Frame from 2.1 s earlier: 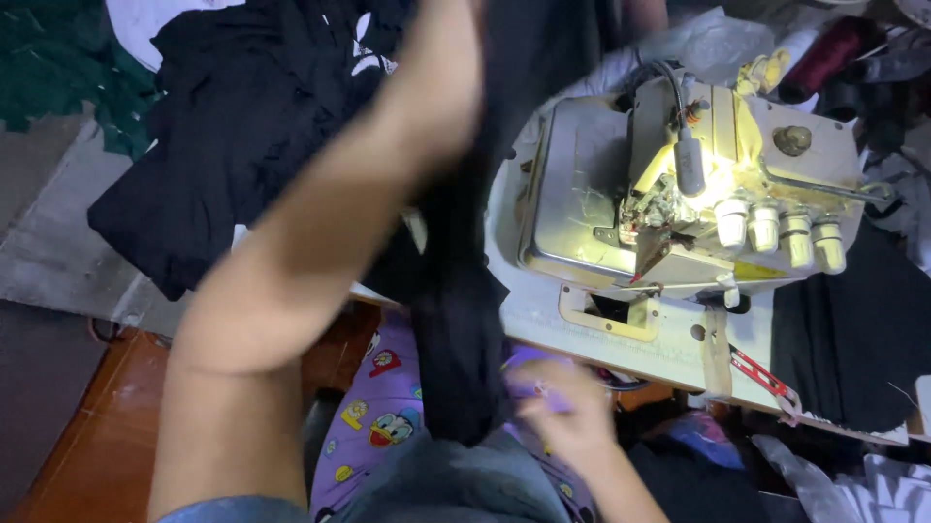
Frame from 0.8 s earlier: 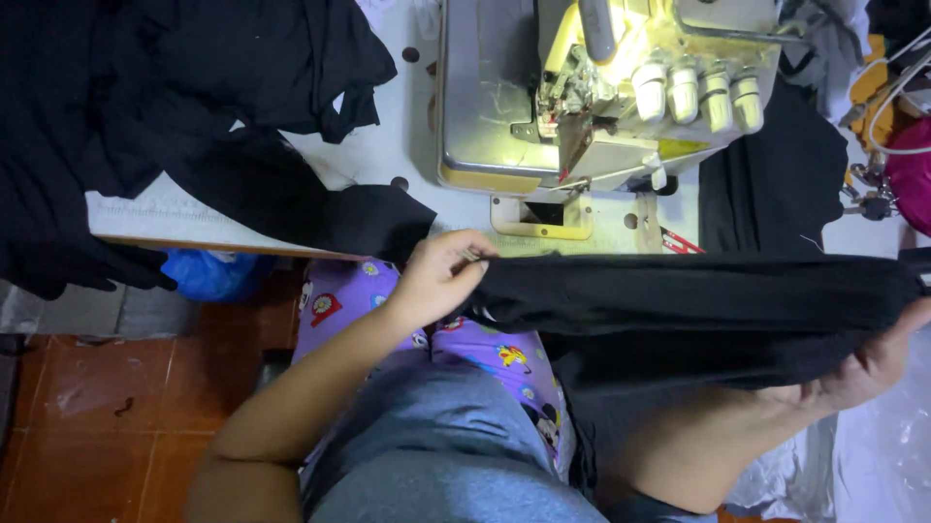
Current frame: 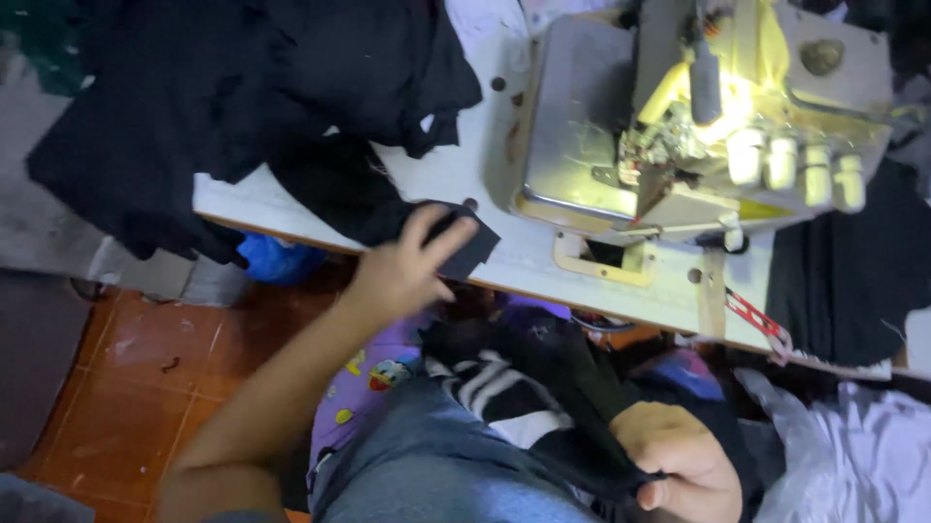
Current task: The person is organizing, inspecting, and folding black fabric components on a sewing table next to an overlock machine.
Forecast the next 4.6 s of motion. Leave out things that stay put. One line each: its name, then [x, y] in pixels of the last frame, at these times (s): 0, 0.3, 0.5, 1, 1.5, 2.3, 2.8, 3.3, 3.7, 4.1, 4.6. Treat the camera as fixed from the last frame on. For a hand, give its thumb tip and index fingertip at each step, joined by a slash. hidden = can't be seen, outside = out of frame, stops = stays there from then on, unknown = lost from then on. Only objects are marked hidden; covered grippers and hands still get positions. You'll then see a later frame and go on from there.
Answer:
black shirt with white bow print: [531, 400] [497, 368] [501, 355] [515, 347] [514, 344] [607, 351] [556, 352] [513, 214] [526, 216] [543, 218] [444, 168]
black shirt with white print: [269, 94] [285, 61] [272, 72] stops
plain black sleeve piece: [851, 276] [851, 276] [851, 276] [851, 276] [851, 276] [851, 276] [851, 276] [851, 276] [851, 276] [851, 276] [893, 234]
left hand: [447, 296]/[465, 245] [317, 8]/outside [529, 329]/[561, 275] [544, 374]/[542, 327] [535, 357]/[542, 323] [611, 363]/[642, 301] [462, 330]/[475, 323] [555, 38]/[545, 34] [565, 92]/[588, 112] [585, 72]/[598, 70] [480, 167]/[487, 153]
right hand: [646, 491]/[644, 486] [574, 371]/[593, 385] [548, 324]/[554, 336] [555, 356]/[559, 369] [532, 320]/[519, 320] [637, 330]/[631, 311] [686, 361]/[676, 360] [596, 334]/[590, 313] [605, 348]/[601, 353] [686, 290]/[683, 291] [898, 288]/[898, 284]

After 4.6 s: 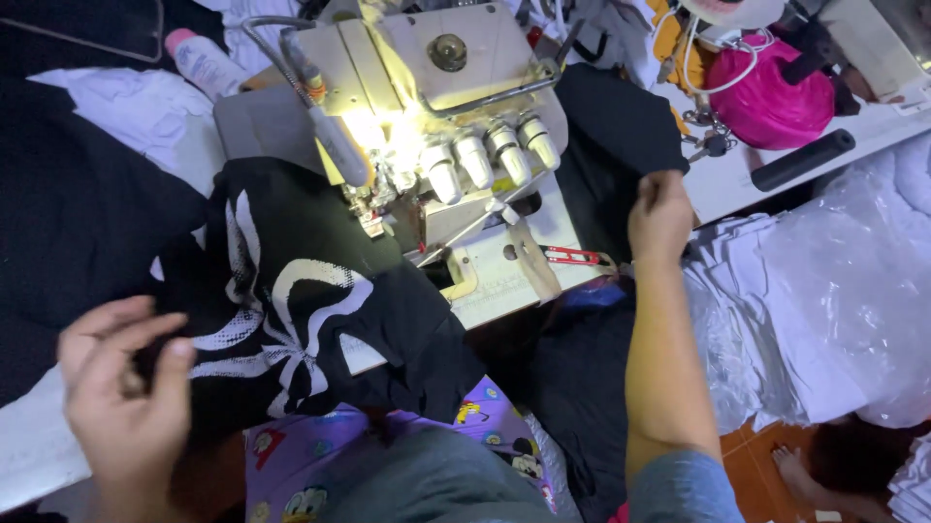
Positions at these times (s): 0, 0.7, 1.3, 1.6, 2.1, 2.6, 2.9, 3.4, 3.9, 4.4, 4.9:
black shirt with white bow print: [313, 305] [313, 305] [313, 305] [313, 305] [313, 305] [194, 337] [196, 336] [204, 335] [196, 334] [235, 328] [190, 278]
plain black sleeve piece: [623, 145] [492, 339] [339, 334] [331, 311] [343, 316] [348, 307] [341, 310] [352, 301] [354, 295] [351, 292] [344, 305]
left hand: [187, 337]/[184, 319] [482, 357]/[479, 363] [310, 220]/[299, 213] [283, 236]/[261, 212] [302, 230]/[290, 220] [380, 309]/[342, 251] [364, 326]/[328, 264] [368, 308]/[345, 263] [359, 276]/[338, 227] [252, 359]/[218, 301] [251, 312]/[205, 272]
right hand: [648, 187]/[647, 184] [498, 407]/[511, 329] [391, 343]/[393, 346] [377, 352]/[375, 347] [376, 334]/[390, 305] [410, 369]/[437, 384] [404, 381]/[438, 394] [418, 350]/[429, 366] [416, 336]/[416, 347] [435, 371]/[431, 364] [375, 400]/[371, 363]

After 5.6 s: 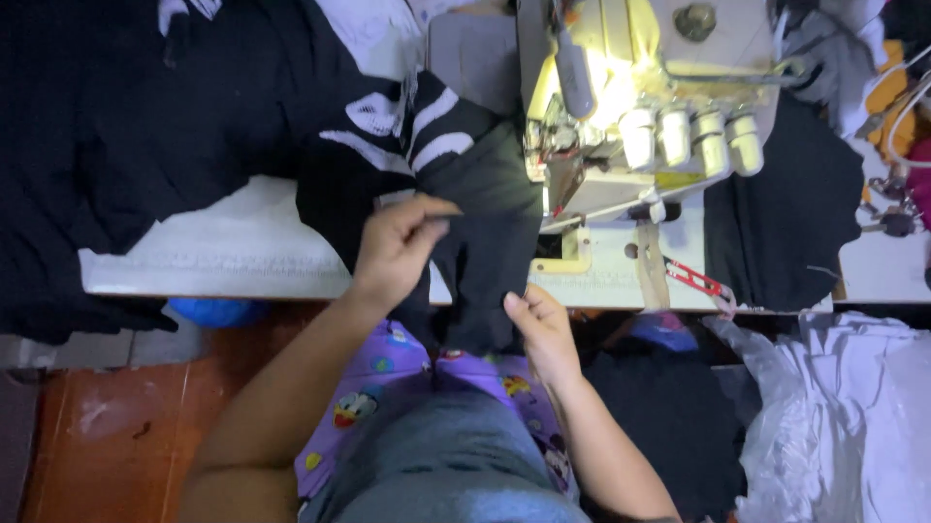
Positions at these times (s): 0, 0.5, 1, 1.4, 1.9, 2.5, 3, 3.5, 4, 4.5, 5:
black shirt with white bow print: [386, 174] [402, 193] [404, 192] [397, 216] [353, 198] [363, 192] [380, 226] [390, 234] [394, 244] [394, 246] [413, 252]
plain black sleeve piece: [483, 240] [497, 223] [491, 180] [491, 206] [467, 194] [490, 209] [478, 181] [480, 177] [484, 188] stops
left hand: [448, 235]/[463, 220] [507, 300]/[520, 296] [529, 244]/[534, 225] [336, 231]/[323, 211] [458, 252]/[468, 214] [487, 186]/[485, 199] [496, 271]/[501, 296] [507, 293]/[523, 291] [506, 328]/[508, 327] [498, 336]/[508, 336] [411, 270]/[390, 223]
right hand: [510, 302]/[500, 288] [517, 319]/[516, 326] [531, 268]/[526, 270] [525, 344]/[524, 353] [489, 338]/[489, 336] [504, 298]/[500, 299] [508, 302]/[507, 311] [516, 294]/[503, 298] [498, 342]/[500, 341] [510, 354]/[500, 328] [523, 350]/[506, 342]

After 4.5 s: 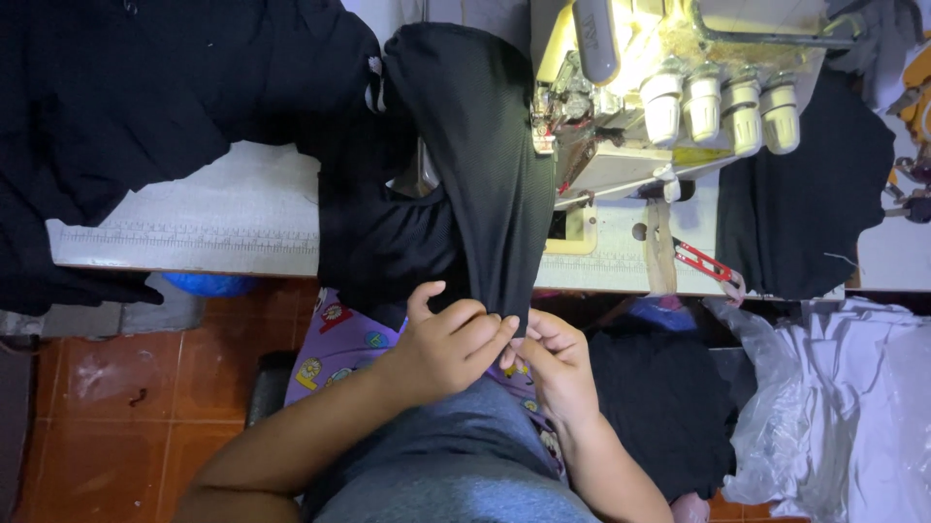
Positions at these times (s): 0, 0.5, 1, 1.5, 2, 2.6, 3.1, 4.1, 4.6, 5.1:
black shirt with white bow print: [386, 225] [403, 232] [332, 170] [345, 102] [376, 229] [320, 315] [456, 511] [496, 192] [554, 195] [554, 195]
plain black sleeve piece: [492, 160] [486, 162] [464, 107] [459, 45] [498, 236] [536, 273] hidden hidden hidden hidden
plain black sleeve piece: [803, 196] [803, 196] [803, 196] [803, 196] [803, 196] [803, 196] [803, 196] [803, 196] [834, 153] [834, 156]
left hand: [498, 323]/[510, 324] [406, 248]/[385, 195] [517, 245]/[538, 221] [488, 155]/[520, 123] [484, 329]/[499, 282] [393, 359]/[390, 355] [324, 416]/[336, 398] [483, 28]/[474, 14] [379, 181]/[376, 165] [411, 237]/[414, 225]
right hand: [511, 339]/[501, 311] [525, 340]/[507, 330] [533, 260]/[521, 256] [540, 183]/[545, 161] [528, 228]/[521, 224] [402, 319]/[379, 281] [604, 404]/[603, 376] [560, 321]/[567, 317] [796, 211]/[789, 214] [800, 220]/[794, 220]

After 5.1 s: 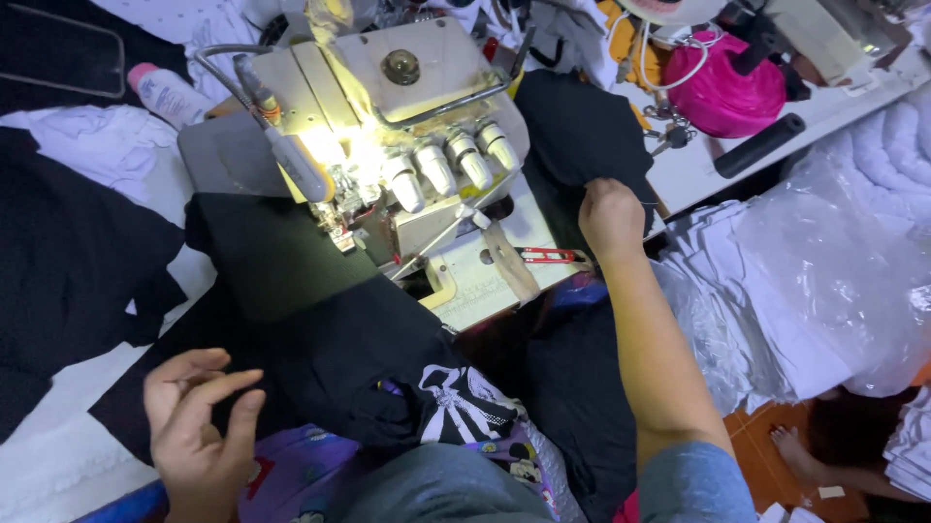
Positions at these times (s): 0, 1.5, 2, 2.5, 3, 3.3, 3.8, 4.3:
black shirt with white bow print: [320, 334] [320, 334] [320, 334] [320, 334] [97, 376] [112, 367] [127, 361] [146, 401]
plain black sleeve piece: [589, 138] [397, 425] [314, 326] [325, 329] [330, 333] [315, 322] [325, 312] [325, 318]
left hand: [255, 386]/[253, 373] [370, 421]/[355, 395] [272, 252]/[245, 219] [299, 245]/[283, 223] [331, 271]/[299, 255] [367, 334]/[327, 264] [365, 308]/[321, 249] [330, 285]/[298, 226]
right hand: [594, 193]/[592, 194] [430, 414]/[435, 412] [368, 349]/[363, 348] [366, 357]/[361, 357] [370, 336]/[385, 309] [397, 367]/[411, 385] [395, 337]/[406, 356] [391, 362]/[413, 381]

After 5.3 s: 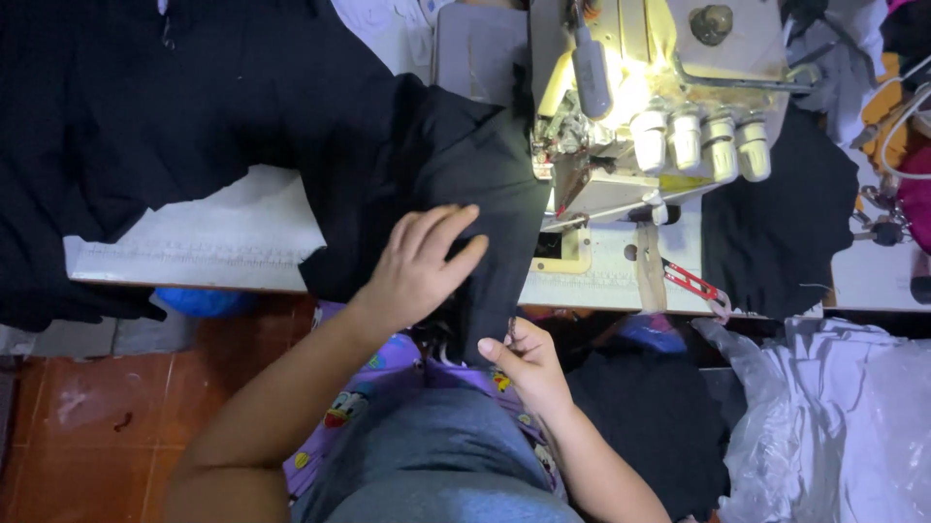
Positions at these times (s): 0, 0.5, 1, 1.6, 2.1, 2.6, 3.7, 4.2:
black shirt with white bow print: [371, 203] [384, 184] [389, 187] [386, 203] [382, 201] [350, 193] [363, 216] [367, 207]
plain black sleeve piece: [487, 225] [488, 202] [496, 177] [492, 164] [482, 181] [485, 173] [489, 177] [493, 164]
left hand: [473, 244]/[486, 239] [487, 287]/[506, 285] [517, 261]/[533, 253] [532, 243]/[542, 212] [209, 96]/[219, 78] [468, 222]/[479, 214] [519, 281]/[518, 303] [521, 272]/[537, 270]
right hand: [481, 341]/[484, 338] [502, 338]/[507, 351] [520, 300]/[520, 309] [530, 292]/[524, 299] [488, 336]/[484, 336] [516, 269]/[531, 236] [517, 299]/[522, 315] [518, 291]/[517, 299]

